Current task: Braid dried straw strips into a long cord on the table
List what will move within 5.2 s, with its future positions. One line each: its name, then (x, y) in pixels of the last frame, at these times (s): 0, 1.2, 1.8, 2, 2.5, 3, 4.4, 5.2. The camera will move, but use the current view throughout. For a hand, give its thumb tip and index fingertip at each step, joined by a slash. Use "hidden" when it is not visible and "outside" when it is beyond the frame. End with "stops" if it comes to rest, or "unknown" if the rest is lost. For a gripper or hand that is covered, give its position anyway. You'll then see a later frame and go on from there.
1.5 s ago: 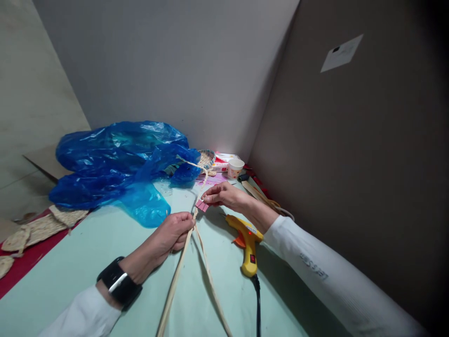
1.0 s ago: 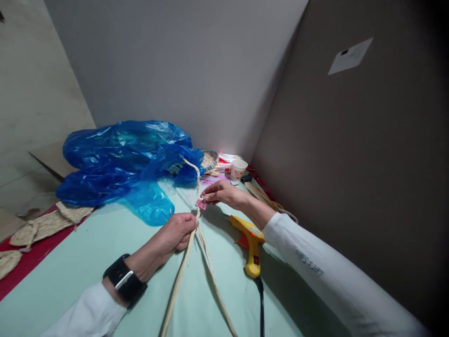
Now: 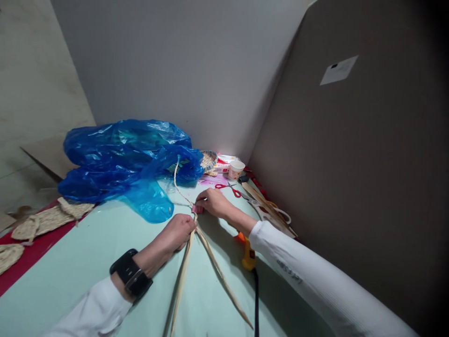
left hand: (199, 223)/(191, 230) (197, 228)/(186, 231) (199, 227)/(187, 230) (200, 229)/(189, 236) (199, 229)/(189, 237) (197, 232)/(191, 239) (189, 228)/(187, 242) (198, 225)/(196, 233)
right hand: (200, 204)/(196, 206) (241, 249)/(234, 244) (199, 229)/(197, 238) (203, 230)/(200, 240) (189, 263)/(181, 256) (199, 225)/(195, 223) (195, 228)/(194, 242) (202, 233)/(201, 236)

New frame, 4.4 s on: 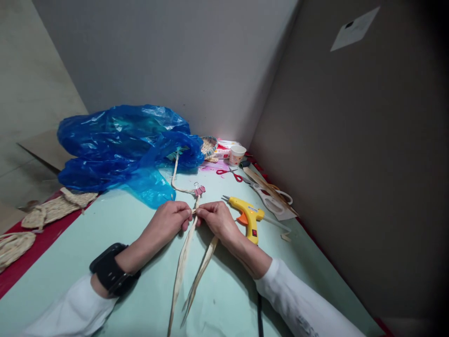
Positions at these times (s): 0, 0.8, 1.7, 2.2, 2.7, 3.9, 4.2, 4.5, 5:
wide dried straw strip: (266, 185) (266, 185) (266, 185) (266, 185) (266, 185) (266, 185) (257, 174) (258, 176) (234, 240)
left hand: (192, 212)/(190, 224) (200, 208)/(199, 215) (204, 213)/(196, 219) (204, 215)/(196, 220) (202, 216)/(192, 221) (203, 212)/(194, 222) (202, 210)/(196, 222) (204, 210)/(194, 221) (201, 212)/(202, 209)
right hand: (198, 211)/(197, 224) (204, 215)/(204, 218) (212, 218)/(208, 220) (206, 223)/(205, 223) (199, 225)/(201, 224) (212, 226)/(208, 226) (265, 179)/(260, 181) (266, 182)/(262, 182) (233, 234)/(233, 232)

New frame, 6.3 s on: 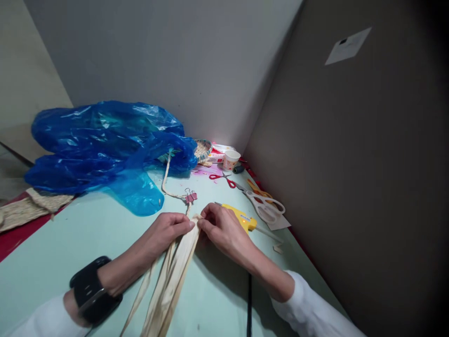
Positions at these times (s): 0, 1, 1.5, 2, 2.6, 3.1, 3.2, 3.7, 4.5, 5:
wide dried straw strip: (177, 273) (174, 274) (171, 279) (173, 277) (174, 280) (173, 280) (173, 280) (172, 282) (171, 281) (171, 285)
white-handled scissors: (262, 202) (255, 198) (264, 185) (238, 232) (236, 238) (246, 227) (266, 217) (253, 197) (248, 197) (248, 197)
left hand: (198, 223)/(189, 234) (197, 223)/(183, 235) (197, 226)/(186, 235) (196, 227)/(196, 231) (198, 228)/(199, 230) (198, 228)/(189, 237) stops
right hand: (200, 224)/(200, 226) (261, 204)/(261, 204) (265, 200)/(267, 184) (242, 250)/(235, 219) (245, 244)/(229, 232) (252, 229)/(242, 226) (261, 215)/(253, 208) (260, 201)/(260, 201) (210, 200)/(207, 201) (201, 222)/(201, 226)

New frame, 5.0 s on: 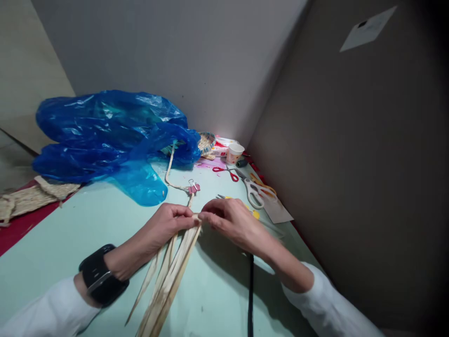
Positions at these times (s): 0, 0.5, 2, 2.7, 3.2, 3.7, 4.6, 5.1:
wide dried straw strip: (175, 271) (190, 278) (190, 280) (164, 286) (194, 275) (196, 295) (236, 268) (217, 267)
narrow dried straw strip: hidden hidden hidden hidden hidden (333, 211) (274, 209) (274, 209)
left hand: (202, 220)/(193, 228) (200, 221)/(193, 228) (192, 220)/(192, 227) (190, 219)/(185, 226) (194, 217)/(188, 224) (196, 220)/(187, 228) (191, 210)/(190, 210) (190, 213)/(189, 211)
right hand: (205, 213)/(205, 217) (204, 222)/(202, 226) (199, 223)/(198, 229) (198, 227)/(194, 235) unknown

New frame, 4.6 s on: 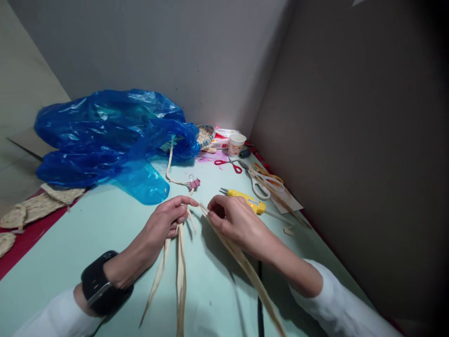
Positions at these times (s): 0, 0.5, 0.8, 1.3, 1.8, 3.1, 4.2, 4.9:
wide dried straw strip: (242, 261) (224, 261) (217, 264) (216, 270) (240, 306) (228, 291) (219, 281) (214, 284)
left hand: (192, 206)/(193, 206) (192, 209)/(191, 207) (194, 210)/(191, 210) (195, 211)/(189, 213) (195, 212)/(189, 219) (191, 211)/(193, 220) (191, 226)/(197, 231) (200, 239)/(199, 245)
right hand: (213, 214)/(210, 217) (204, 216)/(202, 220) (200, 217)/(197, 223) (200, 218)/(196, 220) (201, 222)/(194, 223) (199, 216)/(200, 220) (197, 212)/(192, 218) (200, 212)/(197, 219)

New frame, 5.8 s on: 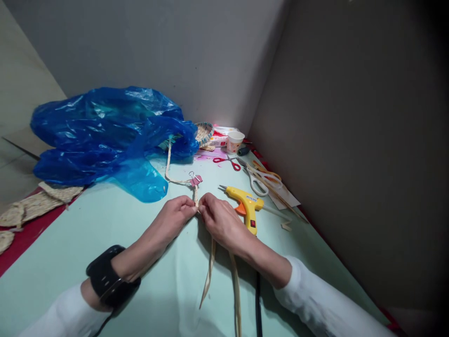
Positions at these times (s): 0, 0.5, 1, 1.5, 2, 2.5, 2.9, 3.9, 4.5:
left hand: (200, 209)/(196, 214) (197, 211)/(194, 216) (197, 208)/(192, 215) (198, 209)/(196, 214) (193, 208)/(191, 215) (191, 209)/(195, 206) (188, 212)/(190, 222) (199, 213)/(199, 210) (195, 215)/(194, 225)
right hand: (203, 207)/(201, 208) (205, 213)/(202, 213) (199, 225)/(195, 221) (196, 223)/(197, 224) (194, 209)/(197, 221) (199, 212)/(192, 225) (200, 213)/(204, 228) (200, 214)/(191, 222) (203, 214)/(201, 222)

